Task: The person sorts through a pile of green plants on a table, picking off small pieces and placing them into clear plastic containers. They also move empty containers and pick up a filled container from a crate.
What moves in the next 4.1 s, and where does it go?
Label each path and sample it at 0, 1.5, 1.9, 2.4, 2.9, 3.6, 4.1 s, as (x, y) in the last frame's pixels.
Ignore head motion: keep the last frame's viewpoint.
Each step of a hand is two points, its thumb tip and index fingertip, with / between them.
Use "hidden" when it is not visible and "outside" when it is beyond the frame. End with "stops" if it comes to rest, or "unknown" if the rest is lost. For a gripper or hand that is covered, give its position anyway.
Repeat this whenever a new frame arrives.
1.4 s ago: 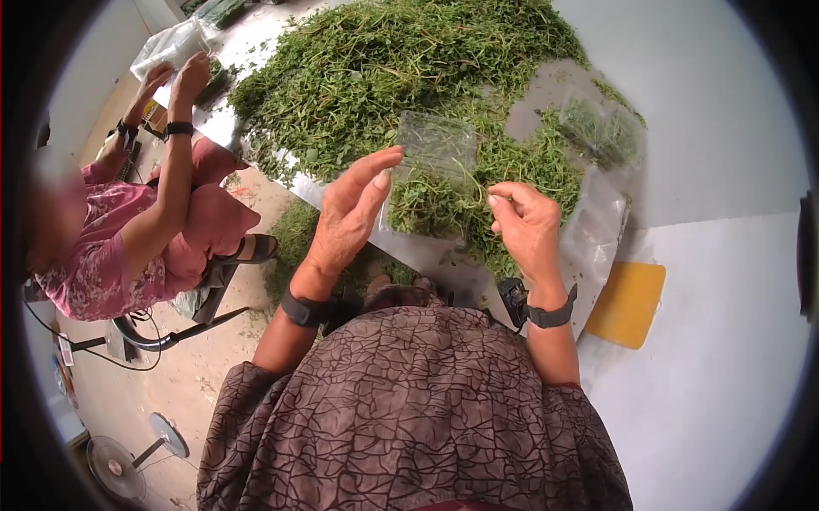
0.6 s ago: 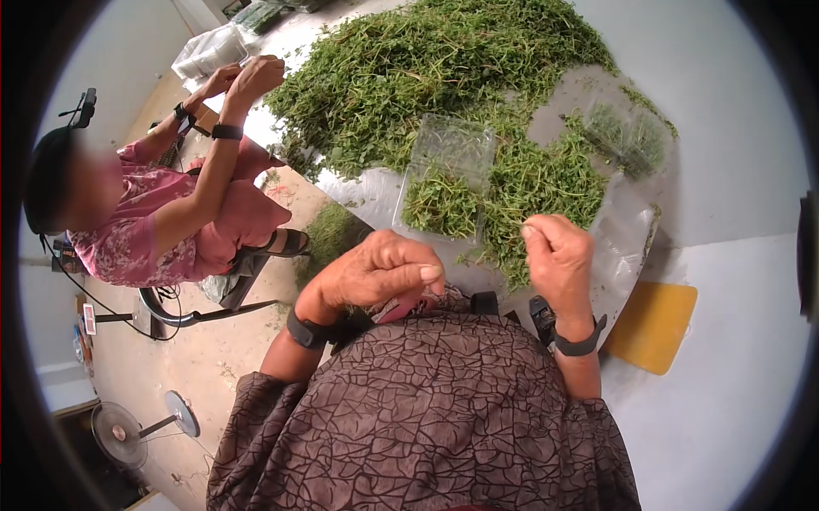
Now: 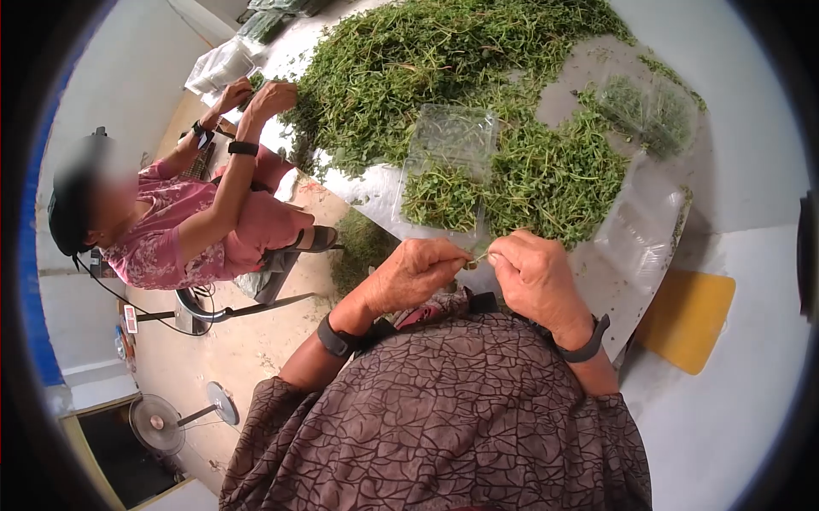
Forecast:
left hand: (458, 267)/(466, 262) (423, 217)/(430, 187) (420, 199)/(419, 186) (406, 196)/(402, 187) (430, 218)/(429, 203) (439, 212)/(442, 193) (415, 202)/(416, 191)
right hand: (496, 258)/(499, 257) (473, 207)/(467, 186) (466, 213)/(465, 204) (469, 210)/(463, 183) (465, 198)/(458, 187) (466, 199)/(461, 175) (484, 197)/(480, 179)

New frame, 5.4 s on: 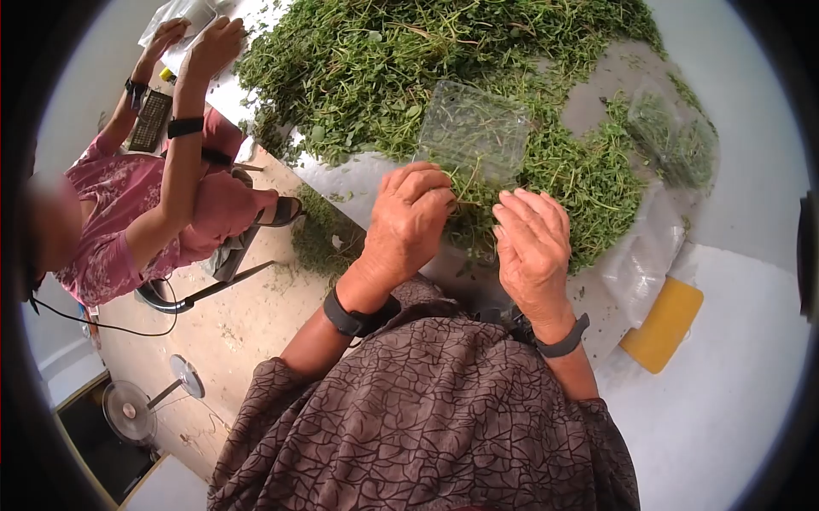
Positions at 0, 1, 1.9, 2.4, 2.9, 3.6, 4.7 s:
bunch of green plant cuttings: (471, 208) (451, 203) (463, 202) (462, 206) (463, 200) (455, 205) (455, 205)
left hand: (441, 208)/(455, 188) (413, 239)/(427, 219) (441, 250)/(452, 215) (427, 230)/(439, 197) (432, 253)/(450, 229) (452, 337)/(463, 332) (455, 336)/(460, 322)
right hand: (500, 229)/(499, 207) (473, 245)/(465, 216) (482, 233)/(487, 204) (490, 229)/(496, 205) (483, 239)/(484, 214) (496, 240)/(501, 221) (499, 236)/(502, 218)

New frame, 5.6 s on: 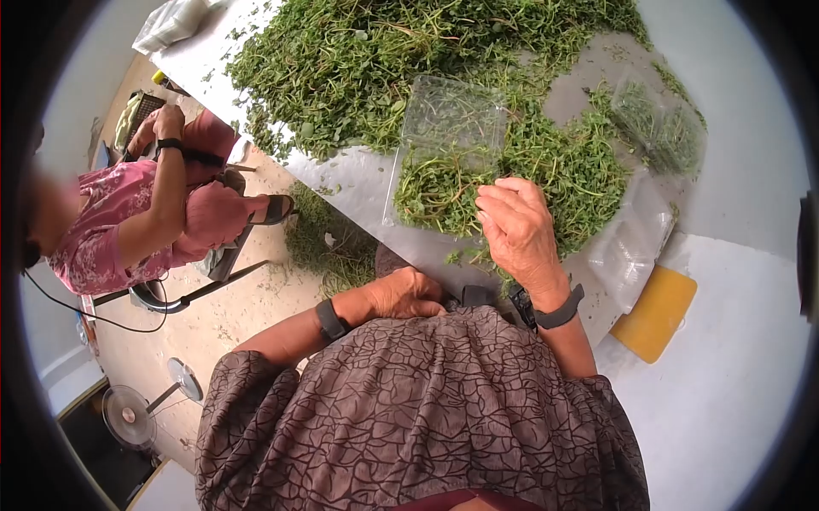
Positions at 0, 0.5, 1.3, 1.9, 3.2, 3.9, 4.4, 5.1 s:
bunch of green plant cuttings: (439, 193) (439, 193) (456, 190) (455, 189) (448, 189) (448, 189) hidden hidden
leafy green plant sprig: hidden hidden hidden hidden (595, 182) (459, 258) (458, 251) (429, 264)
left hand: (440, 316)/(432, 306) (416, 266)/(418, 249) (441, 221)/(457, 170) (442, 222)/(458, 178) (438, 219)/(461, 187) (438, 264)/(453, 245) (430, 258)/(431, 254) (412, 261)/(429, 257)
right hand: (485, 215)/(484, 201) (474, 227)/(469, 202) (464, 204)/(467, 164) (462, 208)/(466, 168) (606, 203)/(603, 196) (467, 265)/(473, 264) (471, 268)/(471, 287) (458, 259)/(439, 260)

